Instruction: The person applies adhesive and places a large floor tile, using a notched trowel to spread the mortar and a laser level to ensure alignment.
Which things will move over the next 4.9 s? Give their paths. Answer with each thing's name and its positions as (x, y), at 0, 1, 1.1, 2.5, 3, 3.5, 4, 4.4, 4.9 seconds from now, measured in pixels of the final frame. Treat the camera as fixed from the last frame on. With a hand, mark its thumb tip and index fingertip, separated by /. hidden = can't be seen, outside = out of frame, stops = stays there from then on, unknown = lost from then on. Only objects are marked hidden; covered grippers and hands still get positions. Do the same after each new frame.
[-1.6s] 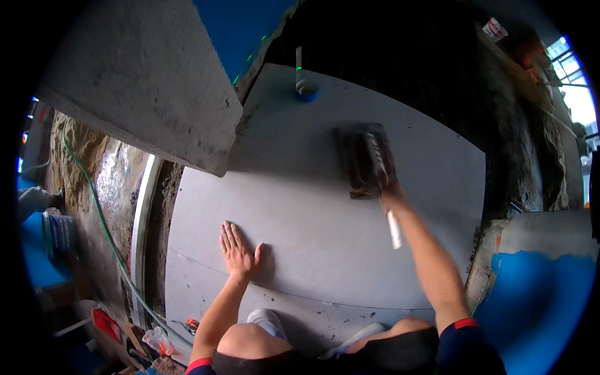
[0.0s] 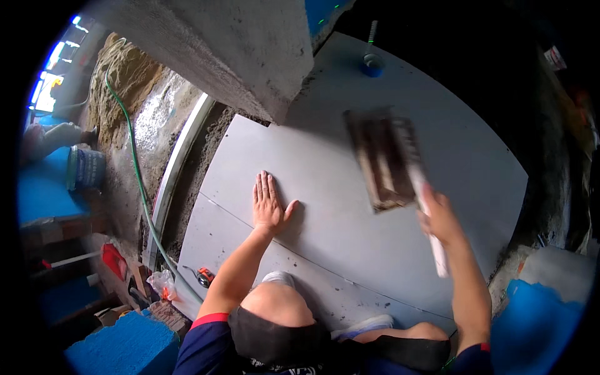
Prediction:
rubber tile beater with white handle: (389, 163) (382, 211) (399, 214) (314, 194) (281, 182) (270, 182) (271, 175) (295, 183) (280, 181)
left hand: (295, 199)/(268, 174) (280, 194)/(258, 172) (282, 194)/(260, 170) (264, 221)/(235, 203) (268, 220)/(239, 202) (267, 220)/(239, 203) (277, 225)/(241, 207) unknown
right hand: (428, 186)/(424, 209) (420, 262)/(418, 271) (420, 265)/(419, 272) (355, 229)/(371, 237) (317, 204)/(342, 214) (302, 200)/(326, 208) (289, 187)/(311, 196) (318, 199)/(336, 204) (298, 190)/(321, 197)

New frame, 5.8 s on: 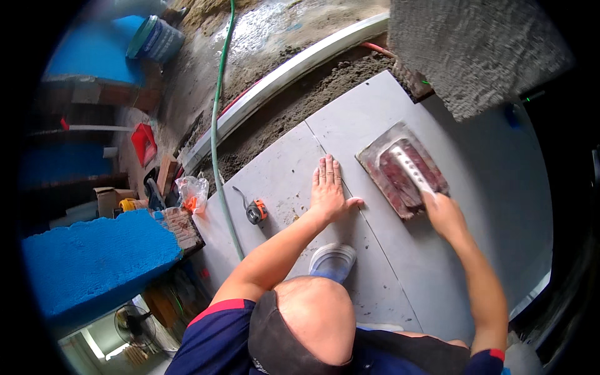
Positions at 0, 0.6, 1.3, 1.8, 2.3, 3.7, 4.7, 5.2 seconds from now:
rubber tile beater with white handle: (404, 171) (421, 190) (449, 232) (515, 344) (477, 279) (480, 279) (507, 283) (513, 288)
right hand: (429, 193)/(434, 205) (445, 219)/(448, 235) (450, 258)/(435, 273) (485, 362)/(474, 352) (470, 292)/(444, 302) (476, 292)/(452, 295) (506, 298)/(484, 302) (511, 296)/(491, 297)

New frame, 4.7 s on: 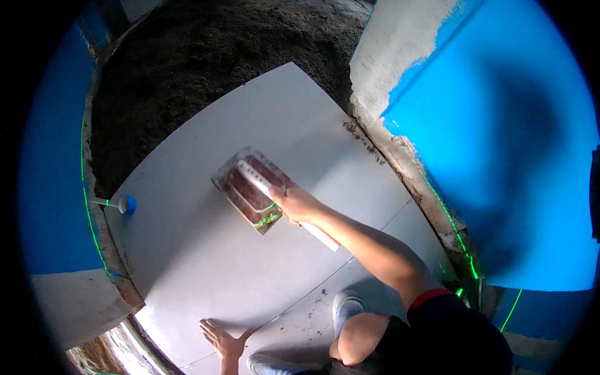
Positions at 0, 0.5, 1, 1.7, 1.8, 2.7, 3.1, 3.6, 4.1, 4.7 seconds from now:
rubber tile beater with white handle: (255, 189) (274, 157) (245, 208) (276, 189) (297, 158) (225, 230) (225, 230) (224, 239) (242, 209) (208, 286)
left hand: (252, 333)/(205, 323) (254, 335)/(208, 325) (248, 335)/(203, 324) (244, 334)/(201, 321) (244, 335)/(201, 322) (245, 335)/(202, 323) (249, 332)/(207, 323) (211, 342)/(196, 351) unknown
right hand: (270, 187)/(286, 211) (282, 160)/(292, 185) (266, 212)/(285, 233) (311, 209)/(320, 235) (329, 207)/(325, 229) (374, 233)/(390, 217) (339, 199)/(347, 189) (250, 233)/(271, 237) (301, 225)/(310, 213) (229, 275)/(249, 267)

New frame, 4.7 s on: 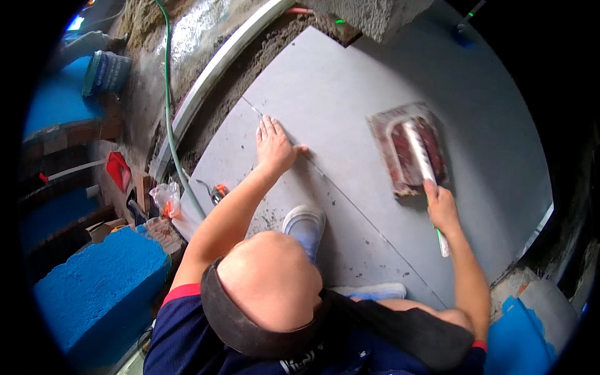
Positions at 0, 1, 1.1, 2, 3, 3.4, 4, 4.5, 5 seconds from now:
rubber tile beater with white handle: (410, 152) (349, 122) (337, 120) (359, 123) (506, 139) (445, 110) (410, 139) (399, 146) (365, 132)
right hand: (431, 184)/(434, 200) (390, 140)/(404, 161) (392, 143)/(407, 168) (402, 154)/(414, 177) (505, 205)/(487, 220) (474, 150)/(466, 178) (429, 167)/(430, 190) (428, 181)/(430, 195) (392, 159)/(403, 175)

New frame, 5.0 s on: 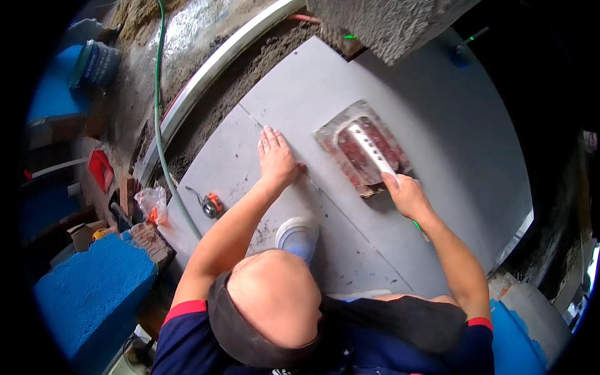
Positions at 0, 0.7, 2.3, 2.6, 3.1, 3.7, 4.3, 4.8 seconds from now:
rubber tile beater with white handle: (363, 149) (355, 142) (421, 206) (420, 208) (419, 205) (415, 203) (525, 273) (458, 163)
left hand: (301, 163)/(274, 131) (299, 166)/(269, 138) (231, 110)/(236, 106) (232, 108)/(237, 105) (231, 107)/(235, 107) (213, 105)/(208, 107) (368, 160)/(358, 126) (366, 155)/(357, 121)
right hand: (387, 177)/(395, 190) (397, 177)/(402, 196) (430, 241)/(421, 256) (427, 238)/(420, 253) (426, 237)/(417, 251) (412, 231)/(403, 247) (513, 304)/(499, 298) (465, 186)/(445, 196)

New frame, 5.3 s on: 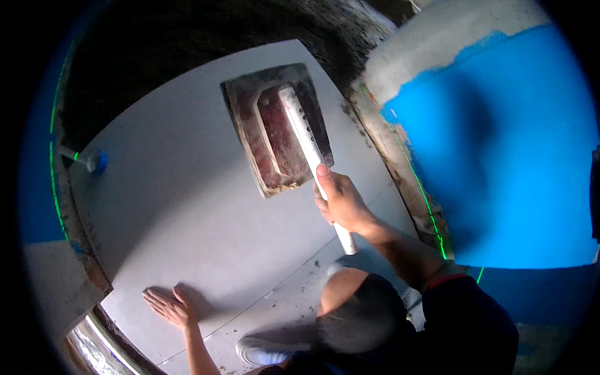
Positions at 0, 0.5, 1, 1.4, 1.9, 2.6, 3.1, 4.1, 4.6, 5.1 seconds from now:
rubber tile beater with white handle: (279, 129) (214, 195) (218, 198) (218, 201) (223, 200) (210, 218) stops
laser height gauge with blue base: (95, 162) (95, 162) (95, 162) (95, 162) (96, 163) (98, 163) (181, 139) (307, 73) stops
left hand: (173, 289)/(148, 291) (152, 310)/(141, 307) (163, 359)/(161, 354) (163, 366)/(162, 361) outside (122, 185)/(110, 173) (185, 164)/(177, 148) (257, 127)/(249, 112) (234, 148)/(240, 133) (252, 152)/(248, 132)
right hand: (314, 170)/(314, 202) (240, 222)/(244, 232) (273, 238)/(288, 247) (275, 234)/(289, 243) (298, 248)/(312, 251) (357, 251)/(359, 260) (347, 294)/(340, 300) (330, 309)/(323, 310) (342, 344)/(335, 342) (410, 341)/(405, 336)

